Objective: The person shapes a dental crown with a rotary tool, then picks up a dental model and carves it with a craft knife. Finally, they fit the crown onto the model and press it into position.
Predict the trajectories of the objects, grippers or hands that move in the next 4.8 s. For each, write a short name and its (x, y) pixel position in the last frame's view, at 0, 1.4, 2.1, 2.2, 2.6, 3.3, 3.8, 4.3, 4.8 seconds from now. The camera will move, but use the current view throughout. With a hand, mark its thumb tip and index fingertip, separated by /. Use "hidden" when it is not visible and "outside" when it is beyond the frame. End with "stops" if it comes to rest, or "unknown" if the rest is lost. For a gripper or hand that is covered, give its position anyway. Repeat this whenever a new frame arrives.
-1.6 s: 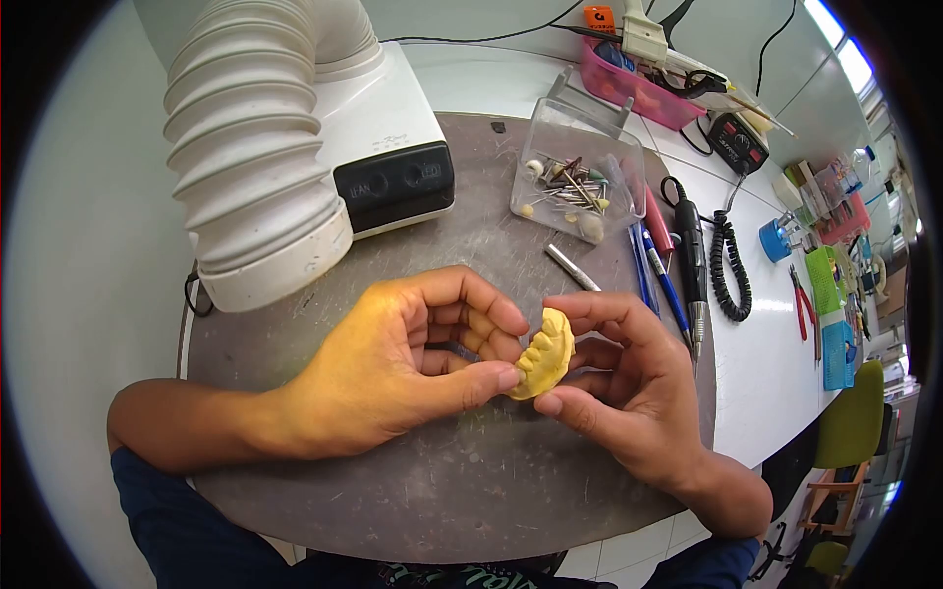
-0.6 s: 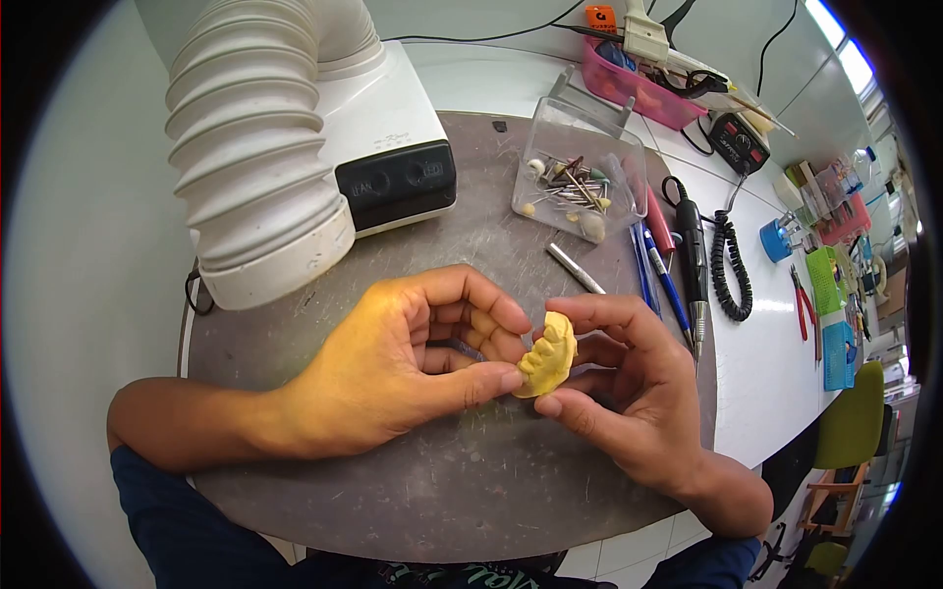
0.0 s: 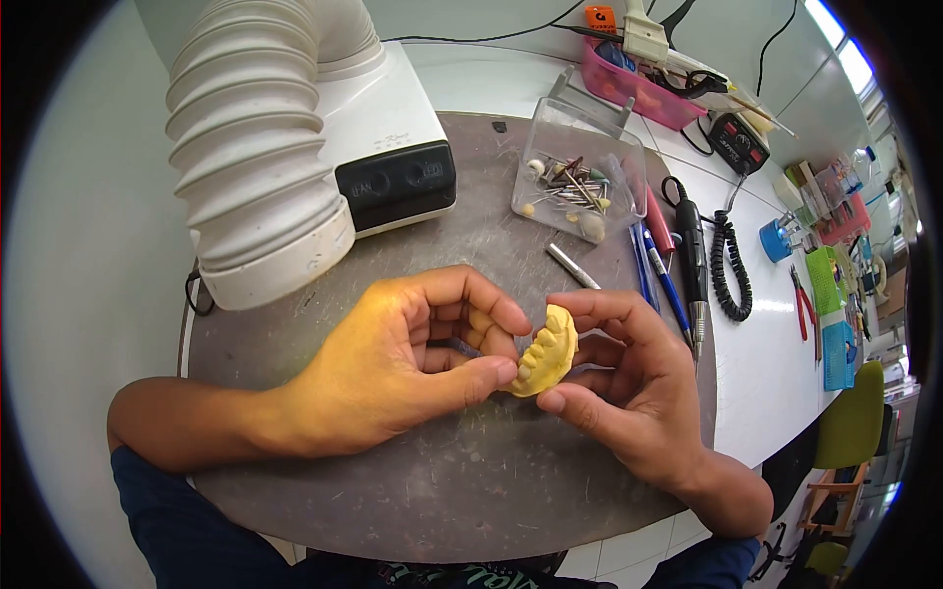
yellow dental model: (548, 353) (552, 368) (543, 383) (545, 387) (552, 390) (545, 382) (551, 374) (562, 401) (559, 420)
left hand: (508, 376)/(516, 324) (511, 379)/(522, 336) (505, 393)/(534, 348) (502, 397)/(538, 358) (505, 394)/(547, 364) (498, 383)/(545, 354) (504, 380)/(522, 352) (513, 400)/(539, 377) (513, 411)/(534, 391)

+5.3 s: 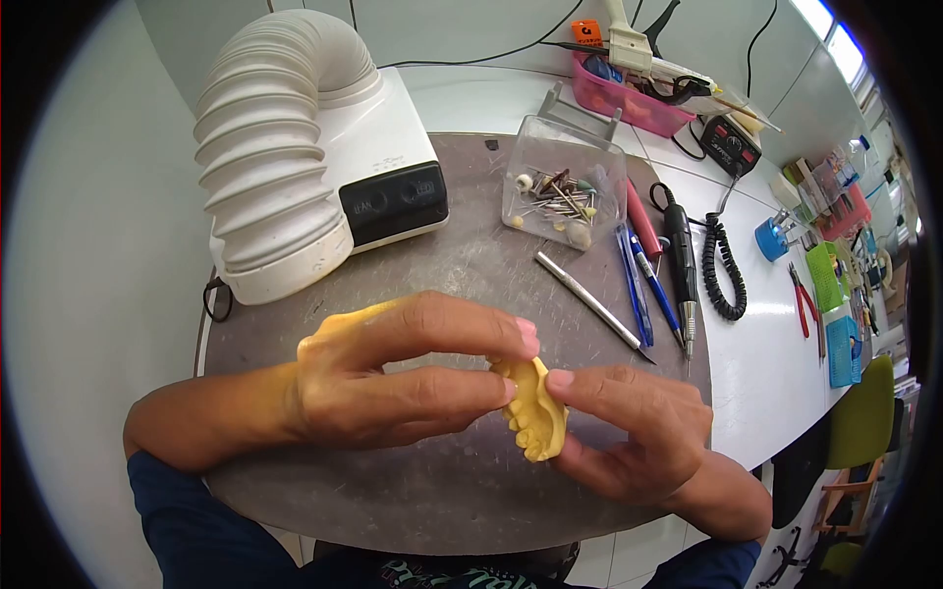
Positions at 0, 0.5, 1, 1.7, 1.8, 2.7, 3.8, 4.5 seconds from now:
yellow dental model: (533, 409) (532, 411) (536, 413) (522, 400) (521, 400) (529, 374) (521, 360) (517, 353)
left hand: (489, 402)/(507, 382) (478, 398)/(499, 395) (476, 390)/(489, 398) (493, 400)/(512, 334) (493, 403)/(512, 329) (489, 383)/(495, 366) (492, 361)/(488, 370) (486, 352)/(484, 358)
right hand: (539, 422)/(553, 369) (540, 420)/(548, 377) (556, 424)/(541, 394) (546, 418)/(529, 389) (543, 417)/(530, 388) (542, 395)/(532, 336) (530, 395)/(527, 305) (522, 379)/(529, 300)

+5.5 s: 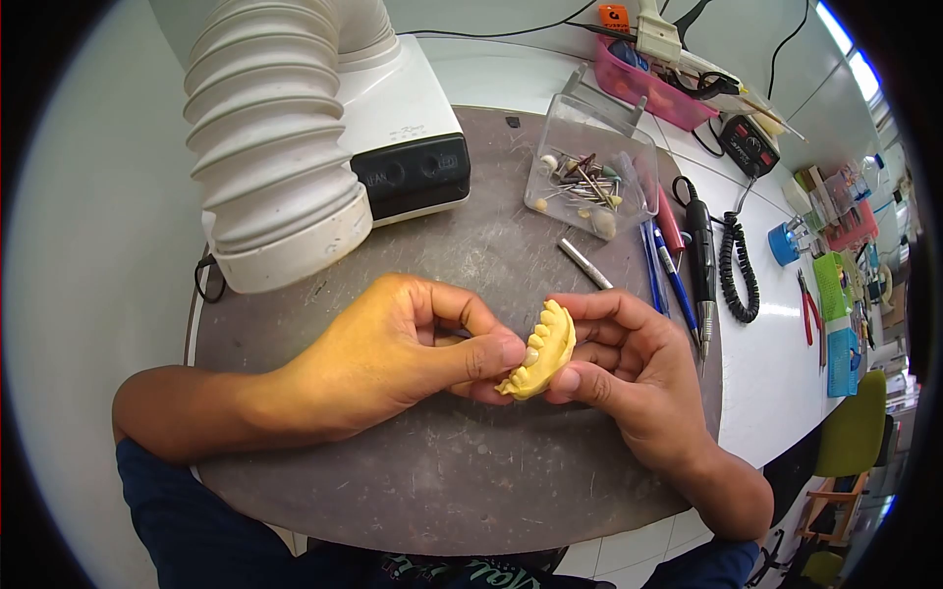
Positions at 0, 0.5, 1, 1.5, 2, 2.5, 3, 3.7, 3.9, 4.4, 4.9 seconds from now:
yellow dental model: (547, 352) (545, 353) (546, 354) (549, 355) (556, 355) (550, 353) (548, 352) (530, 372) stops
silver craft knife: (595, 275) (595, 275) (595, 275) (595, 275) (595, 275) (595, 275) (595, 275) (617, 290) (623, 292) (628, 361) (607, 371)
left hand: (516, 342)/(515, 360) (520, 347)/(514, 362) (520, 347)/(514, 362) (521, 354)/(516, 364) (513, 366)/(513, 365) (521, 354)/(511, 361) (531, 419)/(526, 352) (499, 390)/(515, 349) stops

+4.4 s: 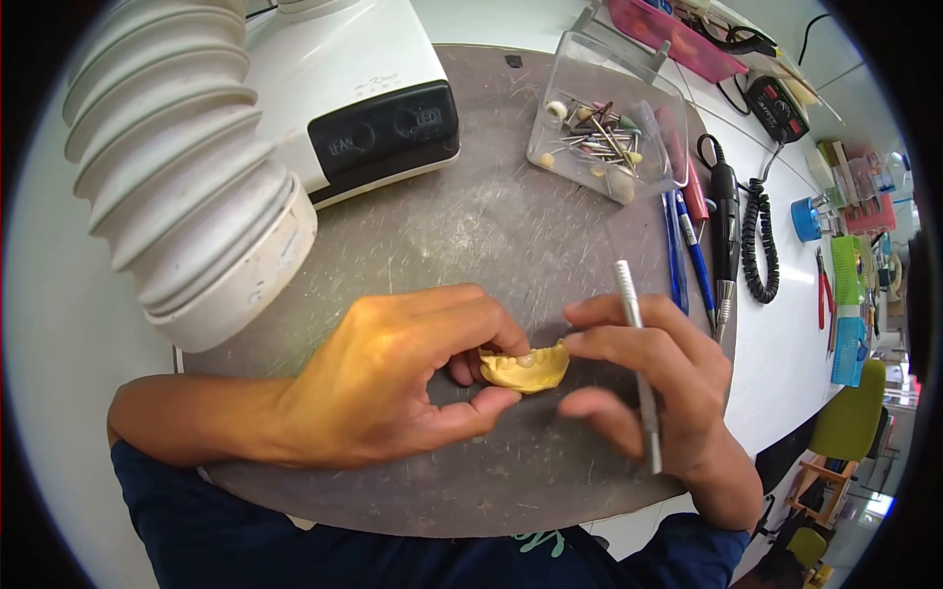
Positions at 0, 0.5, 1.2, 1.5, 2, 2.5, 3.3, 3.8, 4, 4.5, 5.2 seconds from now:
silver craft knife: (642, 368) (617, 371) (646, 323) (646, 458) (602, 474) (598, 489) stops
small ivory dental crown: (525, 359) (535, 362) (580, 301) stops
left hand: (494, 391)/(512, 346) (497, 390)/(509, 344) (504, 395)/(486, 363) (493, 397)/(478, 374) (497, 402)/(480, 382) (511, 416)/(484, 400) (514, 417)/(479, 404) (514, 417)/(483, 402) (514, 417)/(482, 402) (512, 418)/(481, 402) (511, 422)/(475, 408)
right hand: (562, 398)/(587, 337) (556, 378)/(557, 345) (596, 314)/(610, 296) (573, 459)/(609, 396) (555, 448)/(582, 434) (546, 445)/(577, 446) stops

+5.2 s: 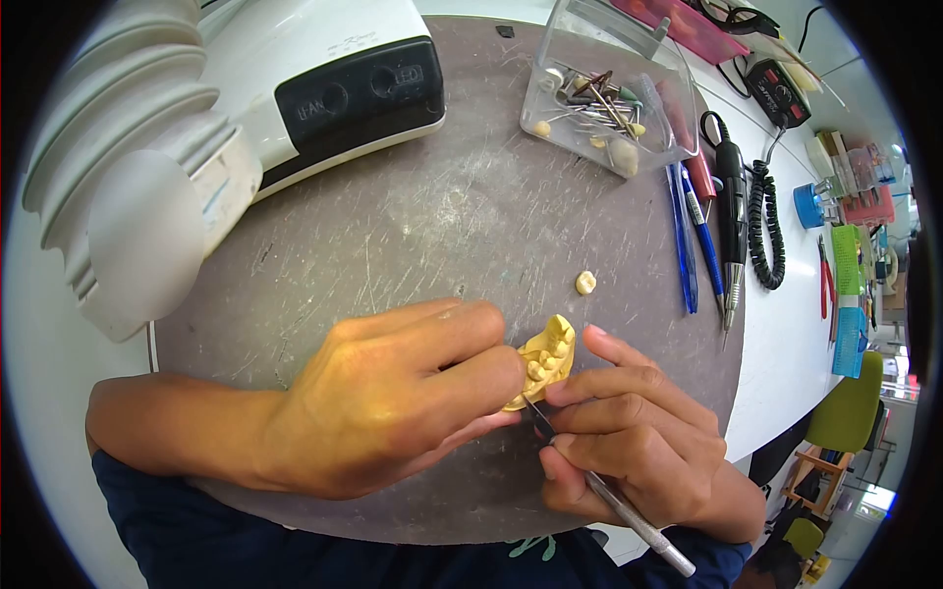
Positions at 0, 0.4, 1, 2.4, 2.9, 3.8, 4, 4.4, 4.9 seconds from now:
yellow dental model: (544, 364) (543, 364) (544, 365) (537, 343) (539, 350) (536, 349) (536, 349) (535, 349) (548, 314)
silver craft knife: (604, 490) (605, 489) (615, 496) (609, 228) stops
small ivory dental crown: (585, 283) (585, 283) (585, 283) (572, 324) (560, 338) (553, 345) (553, 347) (551, 349) (551, 301)
left hand: (507, 418)/(466, 404) (506, 418)/(465, 403) (504, 410)/(469, 398) (523, 360)/(543, 264) (525, 374)/(549, 272) (522, 374)/(550, 274) (525, 378)/(550, 273) (522, 378)/(547, 278) (509, 338)/(519, 235)
right hand: (541, 438)/(576, 442) (541, 438)/(574, 439) (556, 444)/(590, 441) (592, 338)/(583, 296) (585, 339)/(579, 321) (575, 340)/(568, 322) (570, 348)/(563, 329) (566, 349)/(560, 326) (559, 352)/(574, 279)

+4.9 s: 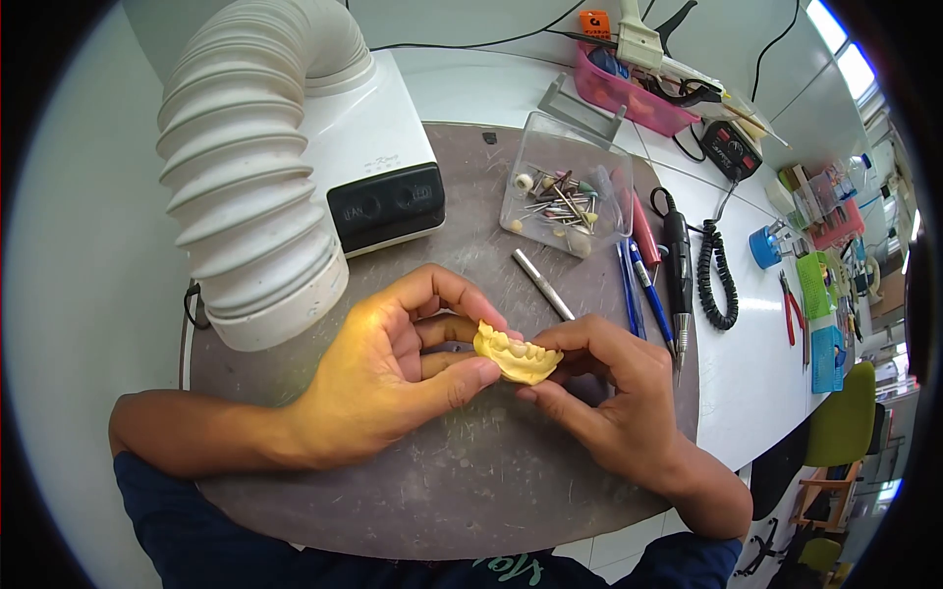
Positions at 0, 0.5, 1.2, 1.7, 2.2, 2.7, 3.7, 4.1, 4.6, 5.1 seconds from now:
yellow dental model: (517, 358) (520, 357) (500, 301) (508, 309) (501, 314) (500, 321) (500, 329) (497, 327) (502, 322) (507, 321)
small ivory dental crown: (519, 349) (517, 345) (485, 304) (484, 319) (482, 325) (481, 328) (482, 329) stops
left hand: (489, 371)/(495, 306) (488, 376)/(513, 325) (473, 349)/(476, 294) (470, 327)/(465, 308) stops
right hand: (528, 387)/(536, 335) (536, 380)/(534, 331) (506, 332)/(532, 245) (502, 350)/(522, 258) (504, 353)/(515, 260) (503, 354)/(516, 267) (503, 350)/(505, 276) (504, 350)/(506, 274) (504, 360)/(516, 265) (503, 365)/(522, 267)

